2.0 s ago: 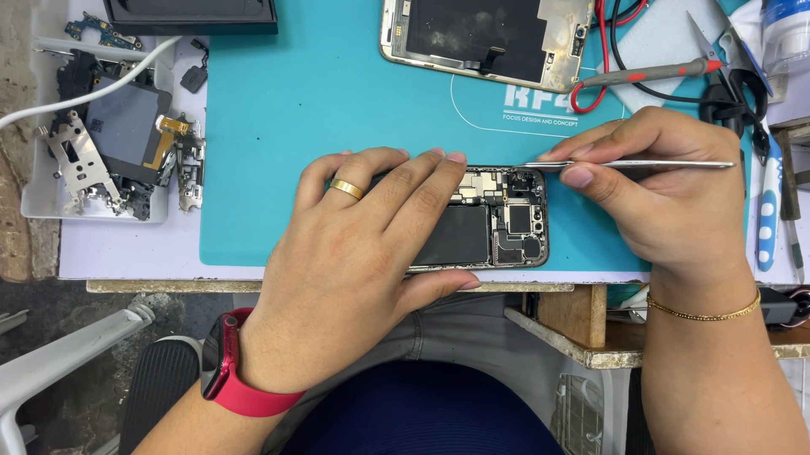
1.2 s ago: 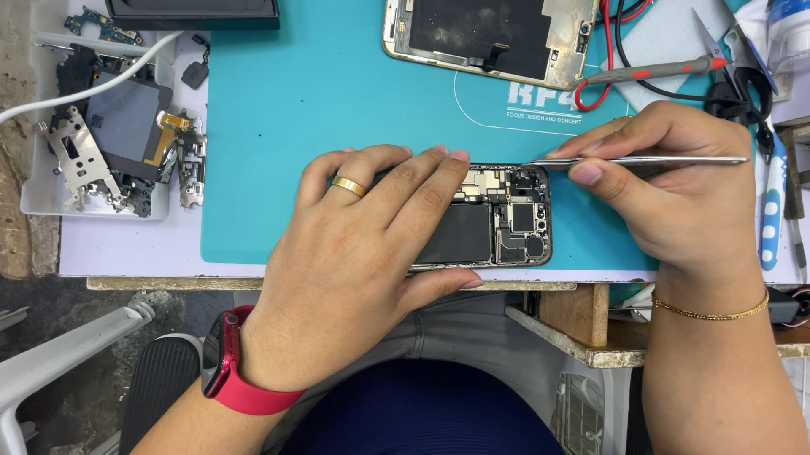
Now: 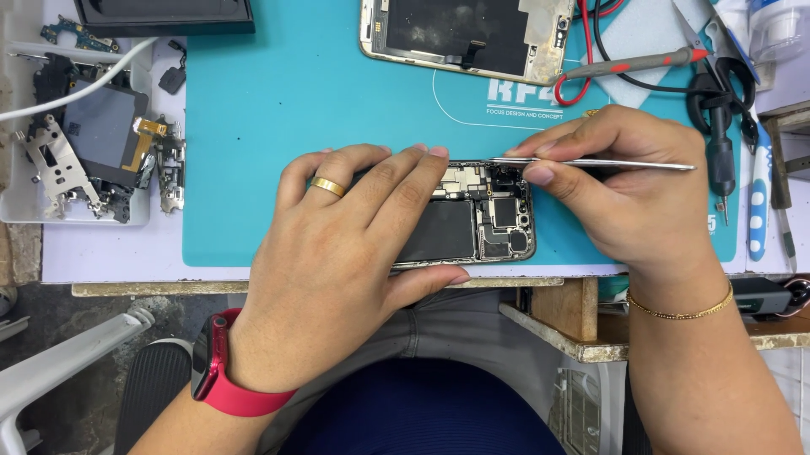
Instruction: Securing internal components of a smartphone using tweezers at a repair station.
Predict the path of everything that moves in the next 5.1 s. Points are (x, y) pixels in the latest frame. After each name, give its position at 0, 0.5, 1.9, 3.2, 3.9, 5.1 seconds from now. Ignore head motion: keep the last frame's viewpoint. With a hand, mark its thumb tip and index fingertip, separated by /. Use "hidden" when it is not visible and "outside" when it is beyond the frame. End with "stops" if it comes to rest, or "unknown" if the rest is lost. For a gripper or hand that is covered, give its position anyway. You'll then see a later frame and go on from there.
curved metal tweezers: (594, 163) (601, 157) (617, 160) (607, 158) (617, 156) (601, 164)
right hand: (528, 168)/(555, 165) (538, 163)/(563, 161) (550, 171)/(576, 158) (545, 168)/(569, 161) (552, 165)/(576, 159) (538, 173)/(564, 170)

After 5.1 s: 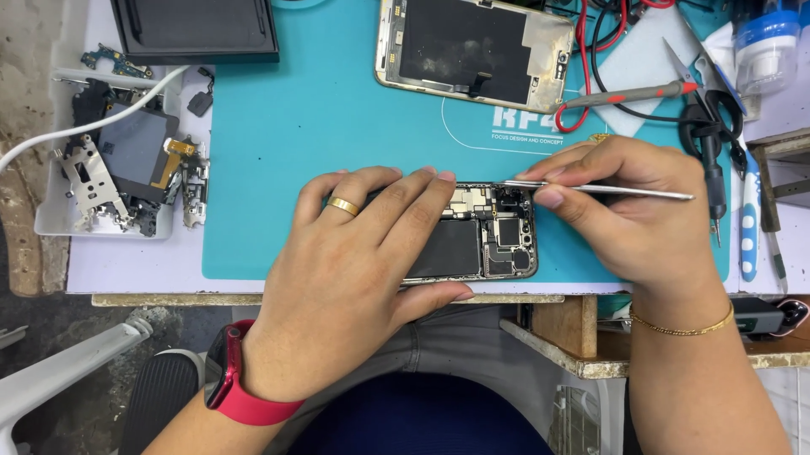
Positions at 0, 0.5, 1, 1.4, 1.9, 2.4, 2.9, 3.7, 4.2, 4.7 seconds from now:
curved metal tweezers: (597, 190) (635, 169) (626, 161) (595, 184) (605, 183) (594, 188) (589, 190) (600, 191) (586, 209) (570, 301)
left hand: (472, 289)/(443, 180) (471, 290)/(443, 181) (469, 292)/(443, 182) (470, 290)/(443, 181) (471, 292)/(444, 181) (473, 290)/(444, 179) (473, 290)/(445, 179) (474, 291)/(445, 180) (477, 295)/(450, 189) (497, 337)/(515, 288)
right hand: (539, 196)/(563, 194) (590, 167)/(602, 164) (635, 138)/(629, 148) (559, 183)/(559, 168) (572, 182)/(569, 180) (562, 187)/(561, 192) (557, 191)/(554, 193) (567, 187)/(567, 185) (559, 216)/(563, 209) (556, 302)/(553, 298)

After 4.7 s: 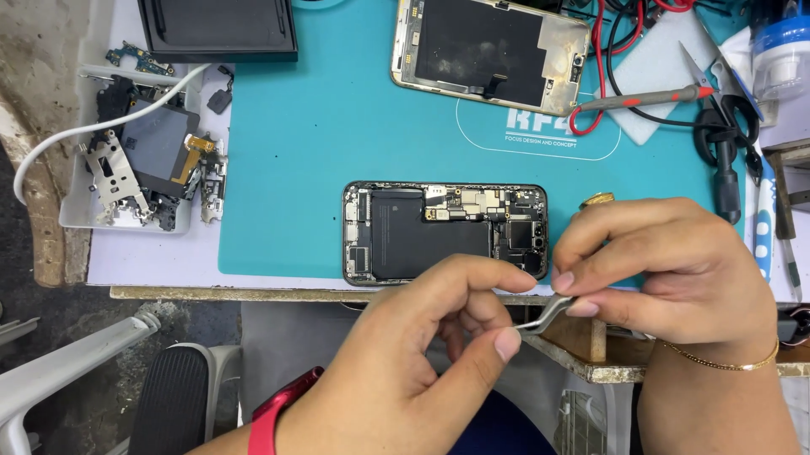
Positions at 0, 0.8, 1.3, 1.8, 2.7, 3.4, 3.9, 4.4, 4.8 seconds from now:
curved metal tweezers: (585, 300) (616, 192) (612, 190) (604, 195) stops
left hand: (512, 334)/(530, 285) (535, 445)/(542, 401) (474, 285)/(442, 189) (479, 290)/(445, 181) stops
right hand: (570, 301)/(567, 297) (580, 198)/(582, 188) (574, 194)/(578, 191) (566, 196)/(574, 198) (566, 195)/(562, 193) (573, 194)/(573, 191) (561, 192)/(565, 194) (571, 189)/(572, 192) (566, 192)/(571, 196)

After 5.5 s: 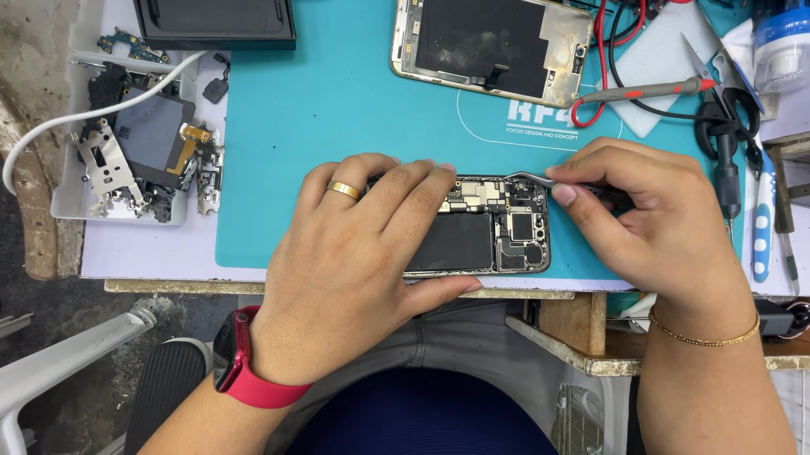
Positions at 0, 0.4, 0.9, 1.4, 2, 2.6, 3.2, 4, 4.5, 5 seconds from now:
curved metal tweezers: (595, 190) (597, 191) (581, 196) (505, 244) (610, 166) (587, 182) (574, 189) (573, 186) (700, 128) (536, 180)
left hand: (482, 285)/(446, 176) (481, 286)/(445, 176) (491, 297)/(449, 183) (430, 247)/(427, 257) (293, 209)/(275, 219) (484, 282)/(452, 182) (488, 283)/(450, 178) (487, 283)/(451, 178) (478, 272)/(447, 200) (428, 224)/(423, 199)
right hand: (560, 186)/(554, 186) (561, 188)/(550, 180) (553, 191)/(546, 190) (529, 247)/(486, 249) (595, 163)/(589, 163) (562, 177)/(563, 180) (552, 180)/(550, 181) (549, 179)/(549, 180) (673, 129)/(678, 121) (538, 178)/(523, 168)

